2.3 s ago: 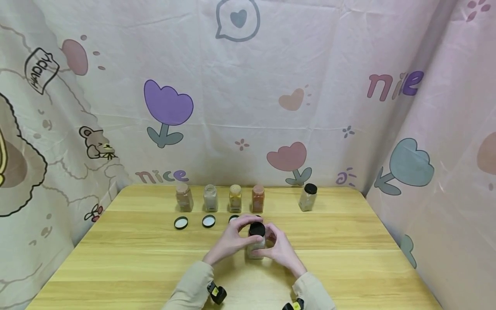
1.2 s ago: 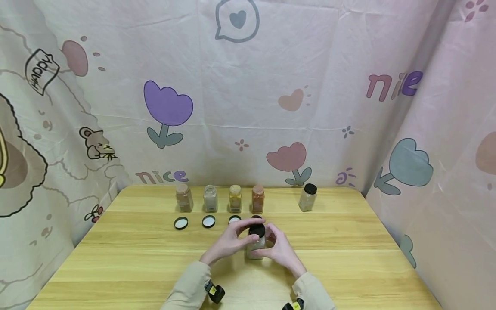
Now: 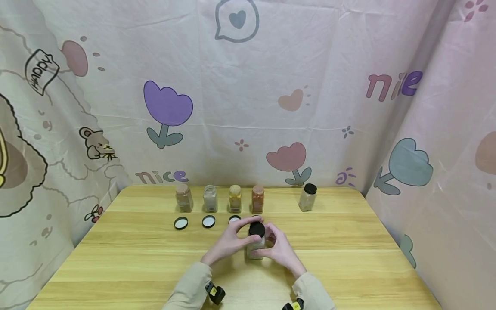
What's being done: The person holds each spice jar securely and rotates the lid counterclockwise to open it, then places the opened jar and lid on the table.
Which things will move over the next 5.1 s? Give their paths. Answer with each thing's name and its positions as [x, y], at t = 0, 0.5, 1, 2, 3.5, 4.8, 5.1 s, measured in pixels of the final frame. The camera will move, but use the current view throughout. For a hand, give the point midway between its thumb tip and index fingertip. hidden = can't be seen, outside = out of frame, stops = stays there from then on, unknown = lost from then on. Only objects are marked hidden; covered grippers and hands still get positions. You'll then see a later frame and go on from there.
left hand: [257, 230] [257, 230] [257, 230] [257, 231] [258, 231] [256, 227] [250, 221]

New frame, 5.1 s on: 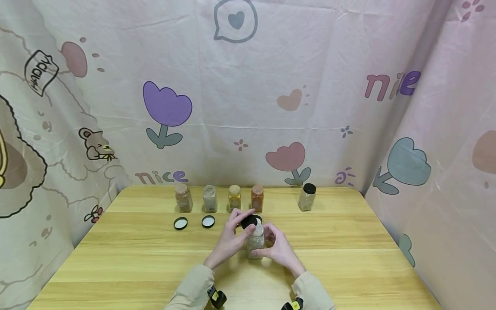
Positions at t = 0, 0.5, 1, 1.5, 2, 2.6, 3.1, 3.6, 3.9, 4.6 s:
glass jar of white seasoning: [256, 243] [256, 243] [256, 243] [258, 242] [263, 239] [272, 233] [279, 224] [281, 214] [282, 208] [282, 201]
black jar lid with white liner: [249, 222] [244, 219] [243, 218] [245, 224] [249, 233] [253, 240] [261, 240] [269, 236] [274, 232] [279, 224]
left hand: [250, 220] [245, 217] [243, 219] [244, 225] [247, 236] [252, 242] [259, 243] [267, 238] [271, 234] [276, 226]
right hand: [249, 244] [249, 244] [249, 244] [250, 244] [257, 241] [266, 234] [273, 224] [276, 214] [276, 208] [276, 201]

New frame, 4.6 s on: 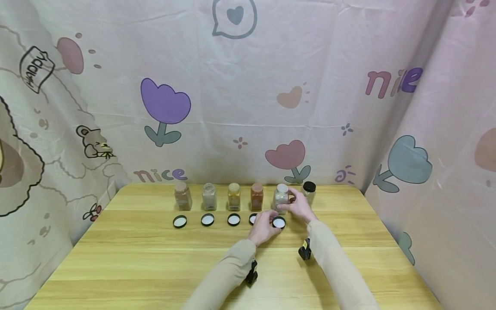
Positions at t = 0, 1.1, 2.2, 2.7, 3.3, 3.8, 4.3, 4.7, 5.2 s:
glass jar of beige spice: [307, 197] [307, 197] [307, 197] [307, 197] [307, 198] [307, 201] [308, 211] [305, 221] [294, 230]
black jar lid: [309, 187] [309, 187] [309, 187] [309, 187] [309, 187] [310, 190] [311, 200] [309, 208] [297, 217]
left hand: [275, 225] [274, 222] [263, 229] [263, 228] [261, 232] [257, 232] [254, 236] [245, 229] [236, 227]
right hand: [276, 199] [277, 197] [303, 199] [310, 195] [302, 194] [302, 197] [303, 210] [301, 219] [288, 229]

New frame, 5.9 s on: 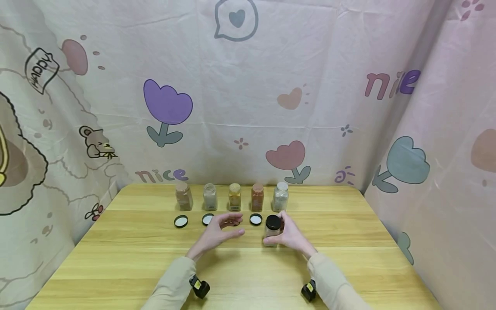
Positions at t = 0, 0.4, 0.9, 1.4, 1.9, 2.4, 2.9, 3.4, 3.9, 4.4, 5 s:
glass jar of beige spice: [272, 234] [262, 237] [259, 241] [255, 243] [253, 243] stops
black jar lid: [274, 222] [264, 224] [260, 227] [257, 229] [254, 229] stops
left hand: [238, 225] [240, 224] [249, 225] [255, 230] stops
right hand: [264, 234] [254, 235] [254, 236] [252, 239] [250, 239] stops

